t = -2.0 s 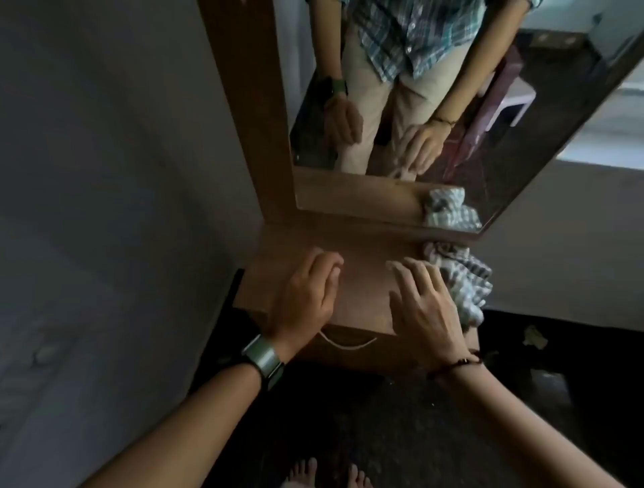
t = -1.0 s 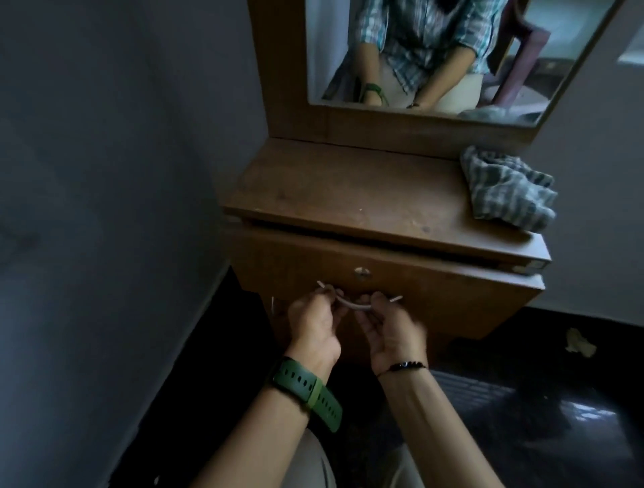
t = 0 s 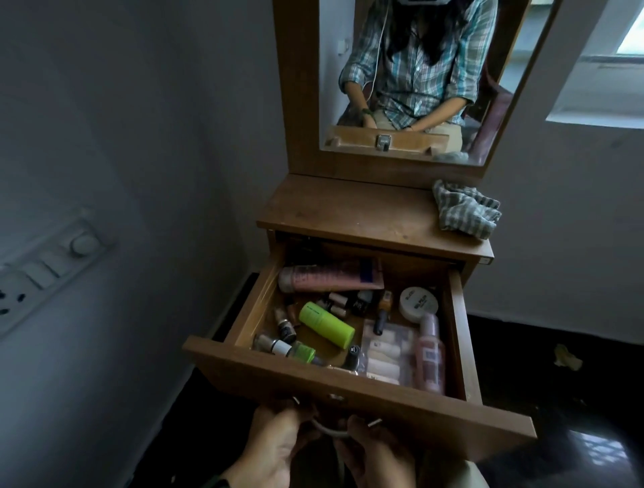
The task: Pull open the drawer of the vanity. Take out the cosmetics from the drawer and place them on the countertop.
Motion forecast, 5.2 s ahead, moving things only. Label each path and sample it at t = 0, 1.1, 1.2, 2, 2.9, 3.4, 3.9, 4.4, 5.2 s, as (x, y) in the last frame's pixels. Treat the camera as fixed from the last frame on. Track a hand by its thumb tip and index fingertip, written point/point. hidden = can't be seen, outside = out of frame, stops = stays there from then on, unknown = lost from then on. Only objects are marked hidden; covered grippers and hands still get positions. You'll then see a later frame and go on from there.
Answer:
large pink tube: (332, 276) (315, 278) (314, 278) (310, 215) (294, 195) stops
lime green cylindrical bottle: (327, 325) (327, 325) (327, 325) (327, 325) (327, 325) (330, 342) (343, 336) (332, 298) (341, 185)
clear plastic case of pale rolls: (387, 354) (387, 354) (387, 354) (387, 354) (387, 354) (387, 354) (397, 369) (393, 338) (397, 214)
pink spray bottle: (430, 355) (430, 355) (430, 355) (430, 355) (430, 355) (430, 355) (411, 362) (420, 333) (417, 362)
left hand: (315, 412)/(311, 389) (327, 269)/(329, 265) (329, 270)/(332, 266) (298, 195)/(304, 206) (325, 278)/(341, 270) (318, 333)/(340, 322) (347, 356)/(351, 333) (344, 304)/(337, 279) (344, 195)/(322, 173)
right hand: (345, 419)/(346, 413) (322, 280)/(329, 245) (317, 287)/(323, 251) (304, 219)/(308, 202) (380, 250)/(373, 254) (392, 345)/(387, 336) (380, 358)/(388, 344) (394, 317)/(379, 309) (419, 213)/(421, 208)

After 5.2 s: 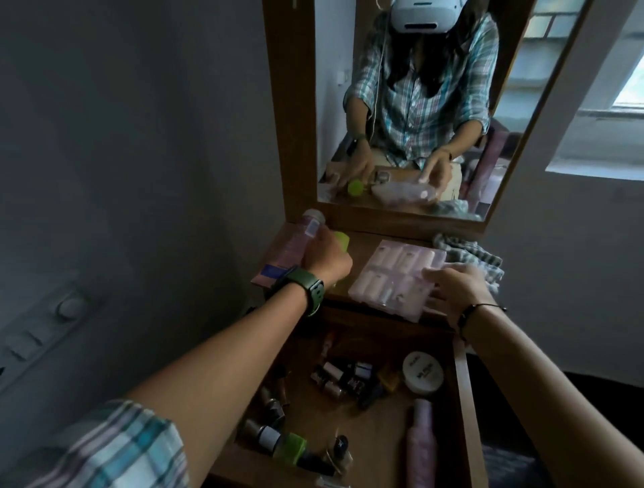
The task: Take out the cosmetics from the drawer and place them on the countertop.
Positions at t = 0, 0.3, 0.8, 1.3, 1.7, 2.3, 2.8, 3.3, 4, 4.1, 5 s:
clear plastic case of pale rolls: (396, 279) (392, 264) (397, 261) (418, 258) stops
pink spray bottle: (421, 446) (421, 446) (421, 446) (421, 446) (421, 446) (382, 428) (373, 410) (374, 439) (377, 306) (366, 293) hidden
bunch of small nail polishes and lipsticks: (342, 376) (342, 376) (342, 376) (342, 376) (342, 376) (357, 371) (347, 379) (348, 397) (358, 273) (357, 262) (356, 228)
left hand: (342, 251)/(319, 226) (343, 243)/(345, 227) (349, 230)/(349, 221) (343, 232)/(345, 216) (352, 357)/(354, 326) (350, 388)/(348, 353) (357, 363)/(356, 351) (356, 361)/(358, 366) (381, 247)/(371, 255) (382, 240)/(365, 244) (353, 227)/(348, 220)
right hand: (419, 276)/(421, 273) (420, 245)/(415, 226) (350, 273)/(352, 238) (379, 250)/(385, 227) (419, 391)/(419, 393) (358, 383)/(371, 341) (352, 386)/(343, 351) (361, 392)/(346, 364) (366, 282)/(354, 267) (360, 266)/(351, 259) (364, 230)/(369, 213)

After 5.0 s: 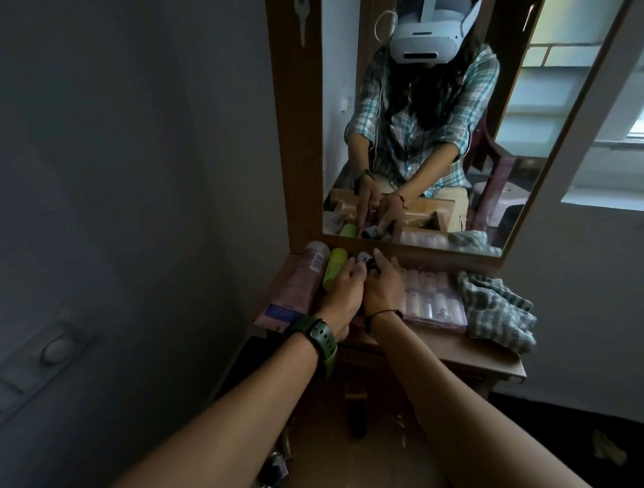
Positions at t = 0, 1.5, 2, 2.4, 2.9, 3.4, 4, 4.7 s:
bunch of small nail polishes and lipsticks: (364, 264) (357, 288) stops
round white jar: (439, 420) (439, 420) hidden hidden hidden hidden hidden (414, 339)
yellow nail polish with black cap: (355, 405) (355, 405) (355, 405) (339, 410) (350, 430) (357, 449) (359, 417) (382, 328)
small bottle with white label: outside outside outside outside outside outside (323, 395) (345, 339)
small dark bottle with silver cap: (274, 469) hidden hidden hidden hidden hidden (314, 372) (326, 328)
left hand: (361, 263)/(355, 254) (350, 344)/(358, 321) (305, 481)/(295, 415) outside/(305, 424) outside/(310, 448) outside/(311, 449) (346, 385)/(331, 356) (358, 320)/(335, 311)
right hand: (372, 265)/(378, 247) (436, 314)/(424, 313) (373, 414)/(391, 376) (322, 427)/(327, 372) (341, 452)/(332, 399) (370, 462)/(337, 420) (370, 415)/(350, 378) (390, 329)/(404, 301)

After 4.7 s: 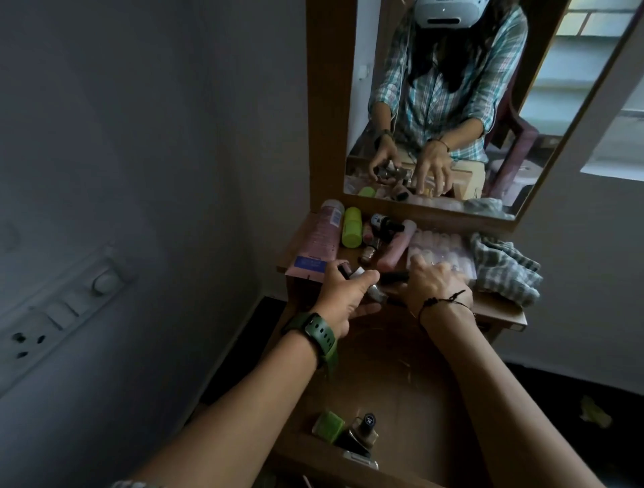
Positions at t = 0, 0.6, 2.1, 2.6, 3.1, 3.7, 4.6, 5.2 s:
round white jar: (427, 287) (415, 295) (354, 269) stops
yellow nail polish with black cap: (397, 278) (390, 279) hidden (411, 283) stops
small bottle with white label: (364, 283) (349, 260) (345, 224) (362, 213) (367, 222) stops
small dark bottle with silver cap: (347, 274) (333, 247) (331, 224) hidden hidden (362, 244) stops
green nail polish with black cap: (331, 428) (331, 428) (331, 428) (331, 428) (331, 428) (331, 428) (331, 428) (344, 420)
clear glass bottle with black cap: (365, 429) (365, 429) (365, 429) (365, 429) (365, 429) (365, 429) (367, 419) (369, 406)
left hand: (376, 268)/(355, 260) (358, 241)/(338, 235) (347, 211)/(351, 214) (351, 221)/(347, 217) (367, 241)/(350, 223) (351, 241)/(354, 220) (318, 397)/(332, 376) (348, 431)/(347, 393)
right hand: (405, 280)/(419, 256) (400, 266)/(421, 271) (351, 236)/(353, 218) (355, 210)/(364, 214) (366, 203)/(371, 205) (412, 230)/(399, 225) (357, 423)/(340, 411) (367, 413)/(352, 400)

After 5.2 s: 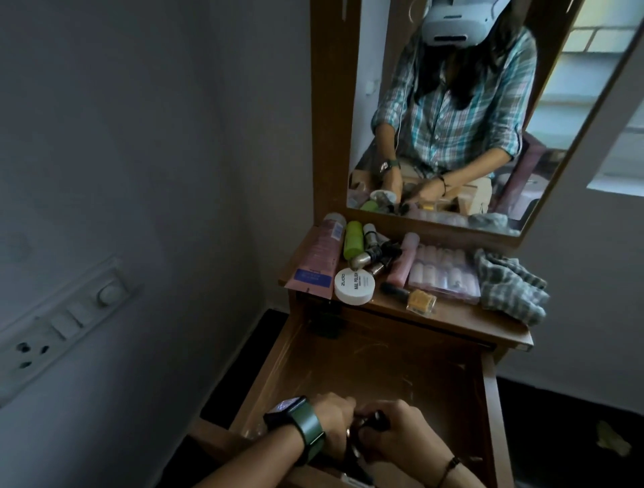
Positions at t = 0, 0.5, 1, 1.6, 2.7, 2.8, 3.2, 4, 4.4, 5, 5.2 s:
green nail polish with black cap: (344, 439) (355, 434) (351, 284) (374, 217) (381, 224) stops
clear glass bottle with black cap: (370, 425) (393, 222) hidden hidden (370, 237) (370, 237) (370, 237) (370, 237) (370, 237) hidden hidden
small brown nail polish: hidden hidden (324, 302) (353, 233) stops
dark green bottle with black cap: (326, 323) (326, 323) (326, 323) (326, 323) (326, 323) (326, 323) (322, 316) (314, 282) (300, 202) (313, 210) (316, 211)
left hand: (348, 450)/(348, 410) (351, 429)/(357, 422) (348, 287)/(353, 282) (369, 224)/(375, 216) (344, 222)/(349, 232) (330, 222)/(339, 228) (303, 320)/(315, 321) (324, 297)/(328, 275) (306, 212)/(297, 214) (317, 213)/(313, 220) (319, 218)/(316, 221)
right hand: (367, 432)/(352, 418) (389, 216)/(384, 217) (383, 231)/(379, 231) (380, 200)/(380, 205) (393, 230)/(381, 226) (364, 283)/(353, 289) (322, 332)/(311, 299) (322, 277)/(303, 260) (334, 164)/(307, 129) (377, 228)/(353, 219) (365, 240)/(342, 232)

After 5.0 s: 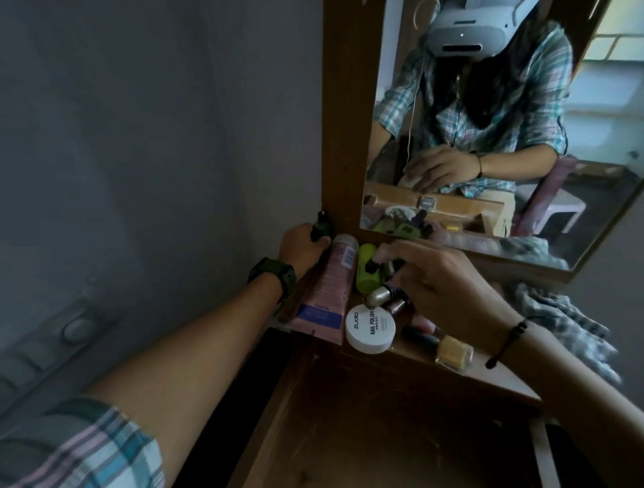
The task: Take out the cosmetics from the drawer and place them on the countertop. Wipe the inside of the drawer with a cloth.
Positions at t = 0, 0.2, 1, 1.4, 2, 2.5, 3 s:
checked cloth: (569, 324) (569, 324) (558, 330) (605, 319) outside (462, 458) (332, 399)
left hand: (326, 234)/(321, 242) (327, 240)/(324, 243) (531, 328)/(553, 308) (570, 362)/(579, 320) outside outside outside/(346, 439)
right hand: (402, 264)/(372, 251) (387, 278)/(357, 267) (564, 345)/(565, 322) outside outside outside/(457, 442) (358, 437)/(359, 417)

